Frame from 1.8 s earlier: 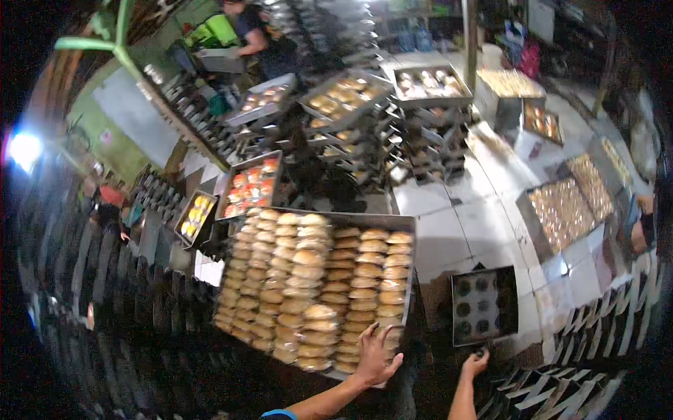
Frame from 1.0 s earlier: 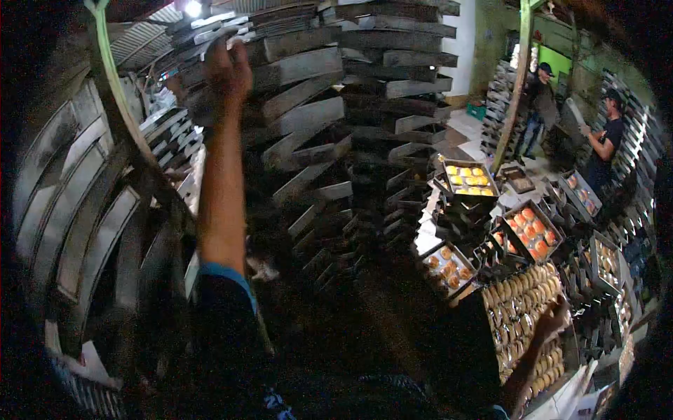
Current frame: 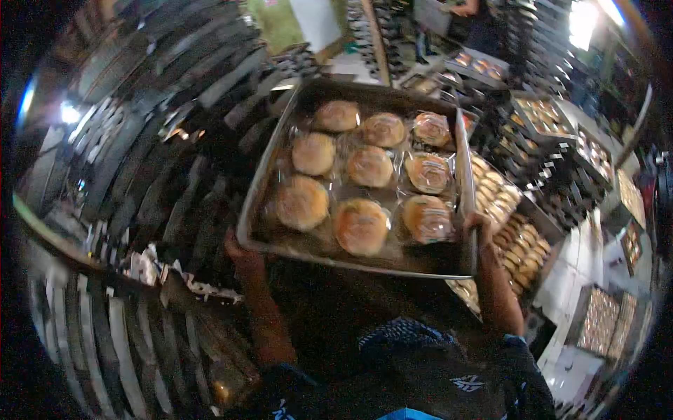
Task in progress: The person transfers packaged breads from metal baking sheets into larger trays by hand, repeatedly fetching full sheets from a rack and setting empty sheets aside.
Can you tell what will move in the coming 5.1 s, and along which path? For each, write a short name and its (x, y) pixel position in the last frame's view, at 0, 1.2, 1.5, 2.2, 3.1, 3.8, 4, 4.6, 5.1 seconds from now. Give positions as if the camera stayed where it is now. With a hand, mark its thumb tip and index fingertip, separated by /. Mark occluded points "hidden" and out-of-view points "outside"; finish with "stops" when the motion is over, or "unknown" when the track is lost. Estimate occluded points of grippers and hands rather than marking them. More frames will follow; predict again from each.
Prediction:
metal baking sheet with dark round marks: (363, 178) (420, 200) stops
stack of five wrapped buns: (347, 205) (403, 228) (416, 235) (387, 199) (418, 184) (488, 211) (524, 230) (507, 237) (506, 238)
stack of three wrapped buns: (421, 136) (450, 184) stops
single wrapped bun: (336, 115) (402, 161) stops
left hand: (241, 222)/(249, 214) (407, 226)/(394, 213) (407, 225)/(402, 214) (371, 180)/(378, 177) (402, 169)/(413, 174) (473, 187)/(482, 194) (525, 207)/(528, 227) (523, 244)/(517, 227) (516, 245)/(514, 219)
right hand: (467, 215)/(457, 216) (428, 239)/(449, 240) (438, 226)/(446, 230) (395, 190)/(400, 195) (430, 169)/(431, 174) (512, 196)/(510, 198) (550, 217)/(531, 219) (527, 226)/(519, 236) (514, 230)/(510, 218)

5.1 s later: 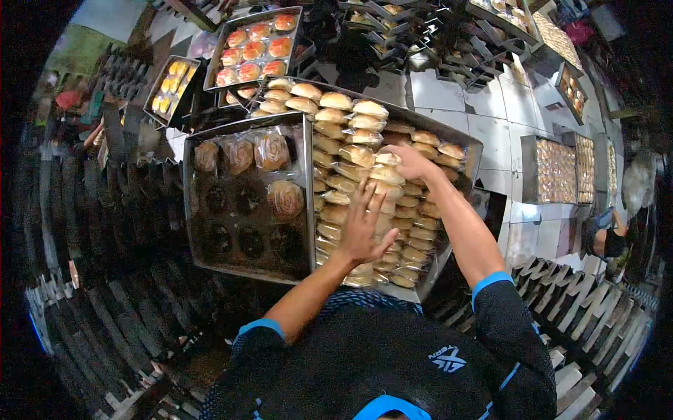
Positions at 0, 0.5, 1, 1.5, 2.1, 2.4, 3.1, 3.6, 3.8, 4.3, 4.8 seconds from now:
stack of three wrapped buns: (269, 157) (273, 171) (236, 165) (257, 148) (406, 138) (403, 135) stops
single wrapped bun: (207, 156) (207, 156) (207, 156) (207, 156) (207, 156) (207, 156) (207, 156) (207, 156) (207, 155) (252, 192) (393, 271)
left hand: (391, 224)/(376, 185) (291, 209)/(277, 191) (217, 169)/(226, 160) (236, 153)/(220, 130) (421, 120)/(411, 124) (420, 148)/(419, 120) (407, 198)/(403, 168) (241, 193)/(227, 170) (200, 159)/(189, 153) (250, 210)/(233, 179) (355, 282)/(347, 272)
right hand: (392, 168)/(381, 149) (264, 151)/(285, 135) (216, 167)/(231, 160) (252, 165)/(277, 130) (427, 110)/(418, 119) (440, 122)/(432, 123) (407, 179)/(410, 163) (404, 246)/(402, 236) (381, 250)/(368, 247) (378, 279)/(394, 255) (398, 290)/(393, 259)

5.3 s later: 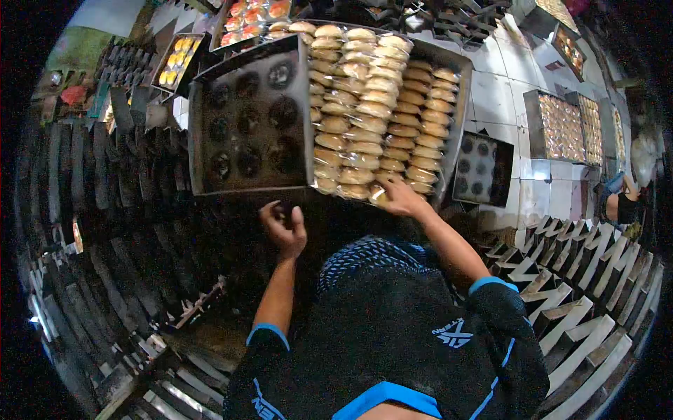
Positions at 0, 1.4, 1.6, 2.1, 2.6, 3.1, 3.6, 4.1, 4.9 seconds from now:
metal baking sheet with dark round marks: (250, 119) (505, 174) (492, 172) (486, 167) stops
smooth grey metal baking sheet: hidden hidden hidden hidden hidden (74, 345) (90, 339) (215, 164) (264, 122)
stack of five wrapped buns: hidden hidden hidden hidden hidden hidden (91, 339) (217, 194) (236, 150)
stack of four wrapped buns: hidden hidden hidden hidden hidden hidden (78, 342) (237, 135) (295, 125)
left hand: (297, 206)/(285, 199) (470, 154)/(471, 125) (460, 153)/(464, 127) (466, 152)/(466, 128) (192, 193)/(170, 187) (64, 346)/(69, 349) (132, 374)/(128, 369) (195, 227)/(202, 224) (212, 156)/(202, 145)
right hand: (379, 200)/(380, 174) (496, 189)/(489, 199) (475, 179)/(468, 190) (463, 174)/(465, 180) (466, 129)/(478, 130) (225, 55)/(235, 36) (105, 319)/(100, 293) (330, 130)/(315, 121) (264, 179)/(280, 151)

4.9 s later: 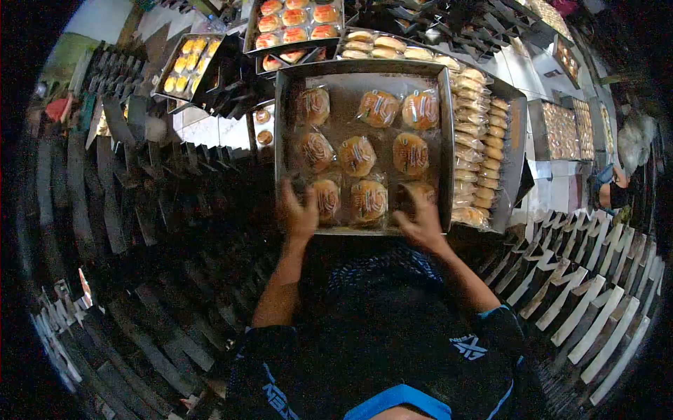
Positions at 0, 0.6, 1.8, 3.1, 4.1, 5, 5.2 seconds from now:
stack of five wrapped buns: (347, 178) (339, 194) (349, 146) (508, 172) (482, 172) stops
stack of four wrapped buns: (411, 154) (411, 154) (411, 154) (411, 154) (411, 154) (398, 182) (363, 178)
left hand: (314, 186)/(293, 170) (313, 197)/(303, 185) (323, 159)/(339, 149) (511, 151)/(513, 166) (501, 210)/(498, 183) (398, 213)/(392, 191) (332, 180)/(331, 169)
right hand: (395, 212)/(406, 182) (369, 196)/(375, 186) (366, 131)/(358, 128) (532, 159)/(508, 161) (504, 167)/(498, 149) (400, 142)/(425, 126) (394, 166)/(414, 154)

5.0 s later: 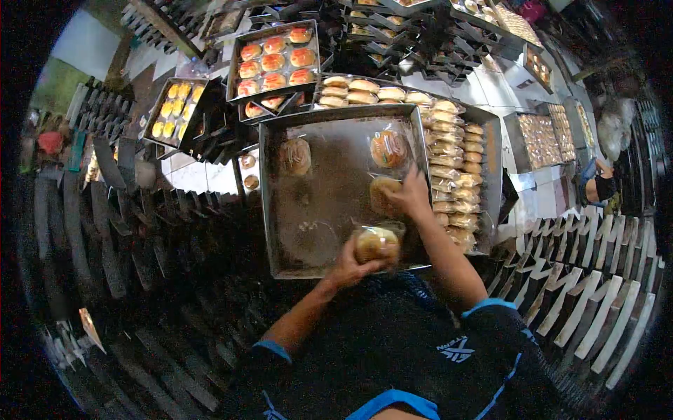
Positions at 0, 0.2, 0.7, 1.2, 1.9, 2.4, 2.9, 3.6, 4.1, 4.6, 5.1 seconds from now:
smooth grey metal baking sheet: (342, 191) (342, 191) (342, 191) (342, 191) (342, 191) (342, 191) (342, 191) (426, 177) (528, 200) (493, 191) (504, 192)
stack of four wrapped buns: (381, 223) (348, 222) (289, 156) (380, 142) (469, 153) (463, 143) stops
left hand: (382, 253)/(376, 232) (319, 228)/(317, 216) (275, 152)/(282, 145) (363, 139)/(370, 132) (472, 134)/(465, 142) (487, 146)/(473, 128) (466, 203)/(446, 190) (412, 271)/(405, 265) (508, 236)/(504, 217) (404, 288)/(386, 280) (377, 304)/(359, 300)
right hand: (379, 185)/(402, 166) (376, 207)/(394, 193) (296, 129)/(304, 137) (394, 124)/(397, 124) (491, 134)/(476, 133) (471, 129)/(455, 138) (485, 144)/(480, 130) (485, 271)/(489, 248) (532, 227)/(529, 227) (492, 222)/(492, 223) (509, 213)/(514, 209)

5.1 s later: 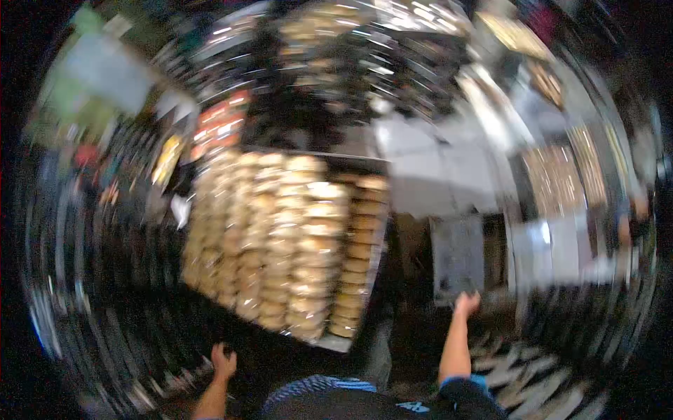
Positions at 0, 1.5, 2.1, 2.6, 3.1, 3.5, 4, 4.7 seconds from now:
dark metal baking sheet of nine wrapped buns: hidden (86, 330) (180, 290) (201, 253) (165, 263) (149, 279) stops
brownish metal baking sheet of nine wrapped buns: hidden hidden hidden hidden hidden (73, 358) (74, 361) (131, 272)
left hand: (232, 351)/(221, 341) (143, 370)/(145, 367) (143, 322)/(151, 314) (181, 260)/(181, 261) (169, 275)/(165, 263) (113, 319)/(109, 313) (77, 357)/(76, 359) (128, 307)/(133, 311)
right hand: (464, 290)/(475, 285) (103, 350)/(103, 339) (254, 289)/(261, 288) (222, 308)/(223, 309) (170, 285)/(180, 275) (159, 258)/(162, 246) (104, 307)/(104, 299) (168, 288)/(174, 271)

